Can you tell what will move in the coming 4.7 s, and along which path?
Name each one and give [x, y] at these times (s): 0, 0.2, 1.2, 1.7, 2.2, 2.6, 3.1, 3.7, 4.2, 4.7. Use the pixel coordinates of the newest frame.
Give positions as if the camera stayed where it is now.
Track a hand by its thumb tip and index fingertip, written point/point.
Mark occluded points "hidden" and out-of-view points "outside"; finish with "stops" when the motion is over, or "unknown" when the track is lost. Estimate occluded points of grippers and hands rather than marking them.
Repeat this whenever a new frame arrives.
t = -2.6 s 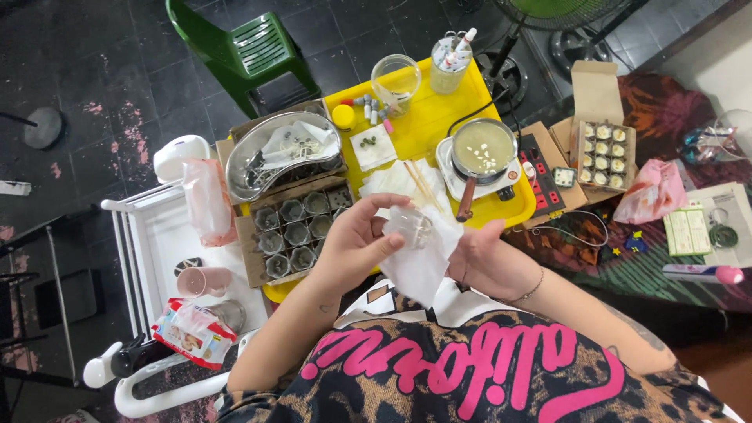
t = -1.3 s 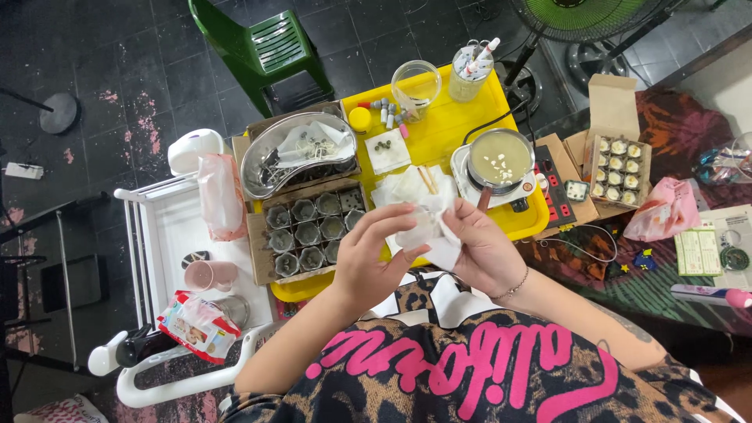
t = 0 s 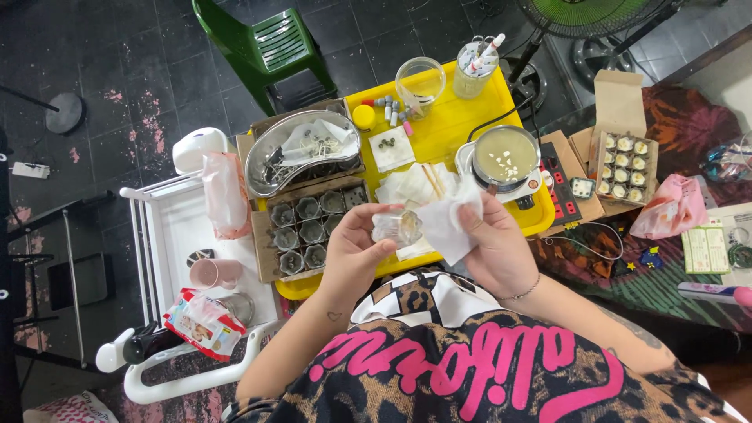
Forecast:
small clear glass candle cup: [396, 227] [405, 231] [414, 235] [394, 219] [397, 212] [388, 219] [386, 223] [390, 231] [395, 233] [404, 232]
white tissue: [450, 223] [443, 218] [438, 244] [435, 254] [422, 238] [424, 253] [426, 248] [430, 218] [419, 238] [419, 240]
left hand: [393, 244]/[388, 210] [401, 247]/[396, 213] [425, 254]/[415, 240] [406, 232]/[385, 214] [407, 229]/[385, 205] [401, 233]/[381, 216] [400, 241]/[379, 215] [384, 243]/[380, 214] [392, 246]/[385, 216] [416, 248]/[406, 227]
right hand: [466, 208]/[455, 191] [448, 219]/[423, 206] [441, 220]/[416, 204] [433, 240]/[415, 231] [426, 232]/[409, 210] [434, 211]/[404, 217] [423, 214]/[423, 214] [455, 196]/[427, 177] [419, 229]/[414, 190] [429, 211]/[419, 215]

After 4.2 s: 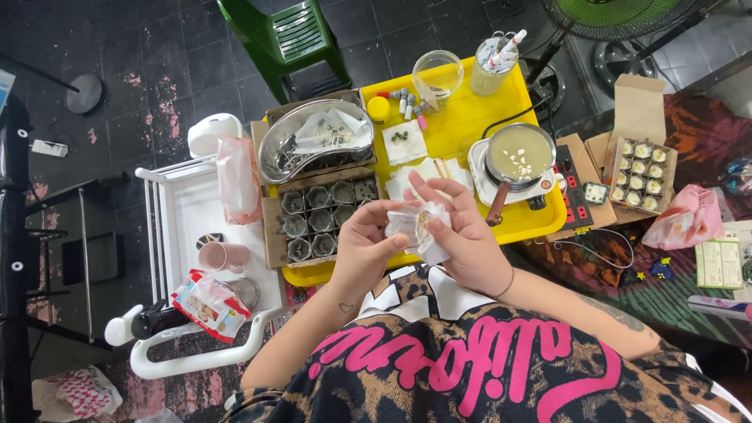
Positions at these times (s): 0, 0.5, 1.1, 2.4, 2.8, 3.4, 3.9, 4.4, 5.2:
small clear glass candle cup: [408, 226] [415, 225] [359, 186] [375, 184] stops
small clear glass candle cup: [374, 209] [374, 209] [374, 209] [374, 209] [374, 209] [374, 209] [374, 209] [374, 209] [431, 198]
white tissue: [431, 231] [430, 234] [466, 245] [467, 261] [469, 257] [465, 263] [464, 264] [462, 264] [495, 260]
left hand: [403, 239]/[398, 208] [428, 241]/[419, 219] [369, 191]/[362, 172] [384, 201]/[364, 166] [380, 219]/[362, 197] [384, 221]/[357, 203] [382, 223]/[360, 211] [384, 222]/[358, 211] [429, 202]/[426, 167]
right hand: [432, 223]/[429, 183] [442, 206]/[431, 209] [479, 227]/[473, 215] [475, 242]/[469, 237] [476, 240]/[471, 234] [469, 245]/[463, 240] [469, 247]/[464, 242] [467, 246]/[461, 242] [494, 243]/[481, 237]

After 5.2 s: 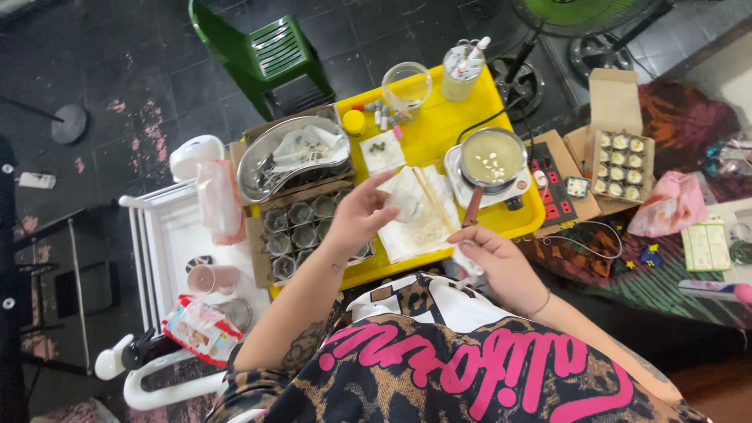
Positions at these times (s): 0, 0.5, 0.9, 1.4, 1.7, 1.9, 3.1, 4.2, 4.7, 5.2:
small clear glass candle cup: [401, 207] [480, 154] [496, 141] [474, 151] [460, 157] [457, 155] [471, 177] [438, 183] stops
white tissue: [466, 263] [502, 224] [494, 222] [518, 229] hidden hidden hidden [498, 226] [500, 229] [501, 231]
left hand: [398, 211]/[393, 176] [486, 165]/[471, 144] [509, 150]/[485, 133] [477, 149]/[464, 141] [458, 151]/[450, 147] [454, 150]/[446, 145] [482, 190]/[467, 171] [443, 190]/[429, 167] [433, 192]/[424, 174] [437, 198]/[428, 178]
right hand: [464, 247]/[452, 242] [496, 217]/[514, 162] [491, 213]/[514, 155] [514, 217]/[510, 166] [520, 217]/[512, 170] [525, 215]/[517, 169] [494, 206]/[483, 158] [480, 211]/[464, 177] [503, 222]/[476, 183] [493, 216]/[484, 178]

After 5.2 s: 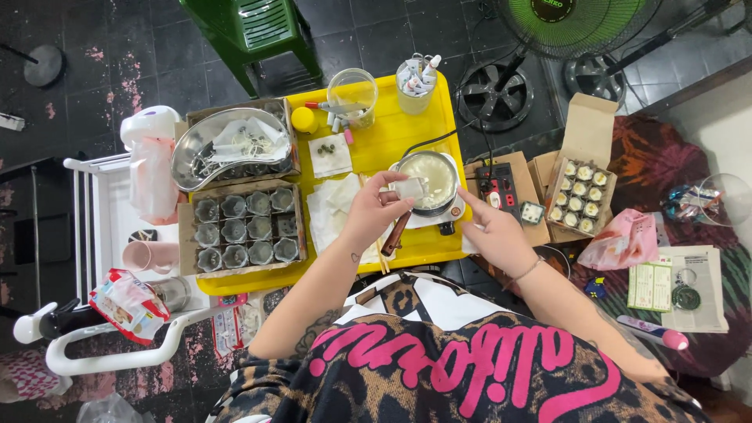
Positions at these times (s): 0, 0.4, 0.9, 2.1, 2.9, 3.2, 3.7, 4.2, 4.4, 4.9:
small clear glass candle cup: [408, 189] [408, 184] [410, 186] [414, 188] [416, 185] [417, 187] [424, 190] [423, 189] [417, 183] [400, 173]
white tissue: [469, 243] [454, 245] [434, 247] hidden [443, 231] [444, 233] [449, 232] [454, 231] stops
left hand: [410, 202]/[405, 181] [407, 187]/[401, 168] [409, 188]/[404, 173] [404, 177]/[410, 172] [418, 199]/[414, 191] [419, 207]/[421, 198] [420, 210]/[425, 208] [421, 209]/[424, 204] [422, 198]/[420, 189] [399, 174]/[391, 153]
right hand: [463, 227]/[460, 189] [434, 233]/[435, 181] [430, 233]/[430, 183] [434, 226]/[445, 171] [437, 218]/[430, 179] [438, 217]/[442, 178] [443, 217]/[438, 191] [453, 210]/[442, 190] [452, 212]/[444, 179] [470, 227]/[454, 189]

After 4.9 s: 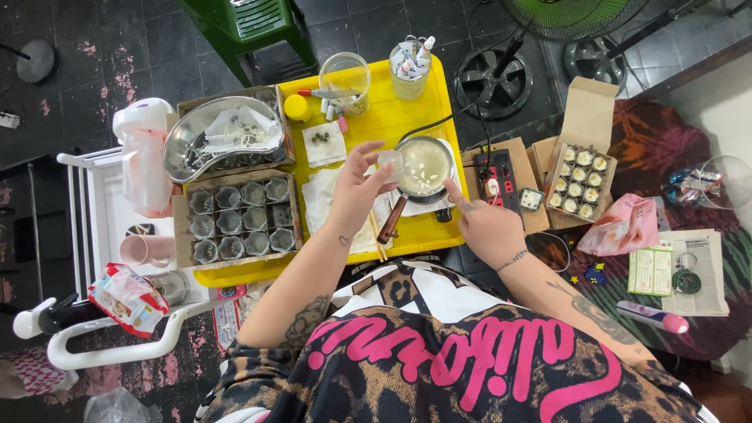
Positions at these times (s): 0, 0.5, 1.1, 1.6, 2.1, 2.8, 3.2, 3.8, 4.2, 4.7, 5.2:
small clear glass candle cup: [391, 165] [398, 166] [406, 177] [404, 180] [401, 178] [408, 182] [406, 179] [401, 174] [398, 175] [400, 179] [400, 187]
left hand: [389, 165]/[382, 144] [400, 177]/[394, 151] [413, 190]/[408, 165] [403, 184]/[404, 163] [392, 176]/[396, 162] [403, 187]/[404, 167] [405, 186]/[402, 165] [396, 177]/[392, 160] [390, 176]/[387, 160] [397, 190]/[391, 166] [405, 206]/[400, 174]
right hand: [464, 218]/[447, 179] [445, 209]/[444, 169] [433, 206]/[420, 166] [441, 212]/[434, 171] [463, 223]/[444, 185] [425, 204]/[418, 165] [427, 208]/[420, 167] [446, 220]/[437, 172] [459, 224]/[444, 183] [459, 206]/[457, 166] [429, 209]/[418, 168]

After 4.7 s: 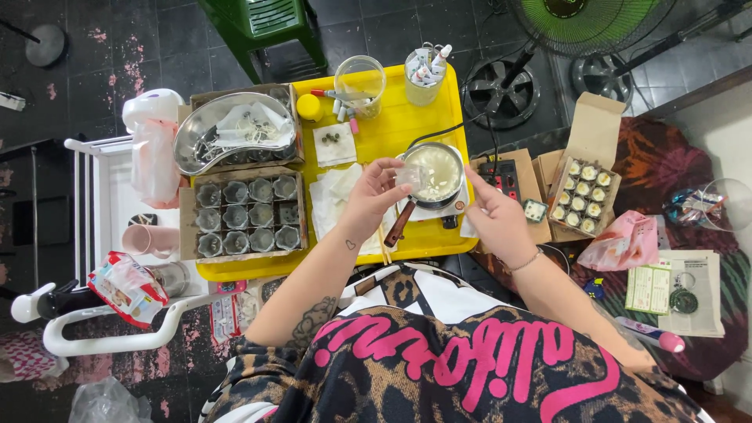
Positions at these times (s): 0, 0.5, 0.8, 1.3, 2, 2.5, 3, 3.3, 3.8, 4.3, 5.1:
small clear glass candle cup: [410, 179] [410, 187] [415, 186] [414, 181] [421, 187] [424, 188] [417, 184] [410, 186] [409, 187] [406, 181] [405, 187]
white tissue: [469, 226] [451, 227] [453, 230] [467, 233] [461, 240] [479, 239] [503, 242] [464, 236] [479, 246] [497, 257] hidden
left hand: [407, 190]/[402, 166] [414, 206]/[411, 174] [419, 205]/[414, 176] [420, 196]/[413, 170] [425, 202]/[424, 183] [417, 200]/[435, 193] [414, 200]/[430, 190] [413, 200]/[417, 182] [414, 201]/[413, 183] [415, 195]/[405, 167] [404, 187]/[404, 172]
right hand: [467, 209]/[467, 169] [438, 211]/[429, 169] [439, 214]/[426, 174] [455, 208]/[444, 171] [449, 216]/[434, 174] [469, 207]/[441, 185] [492, 214]/[464, 186] [463, 226]/[459, 183] [468, 229]/[453, 189] [480, 234]/[462, 205] [477, 194]/[458, 162]

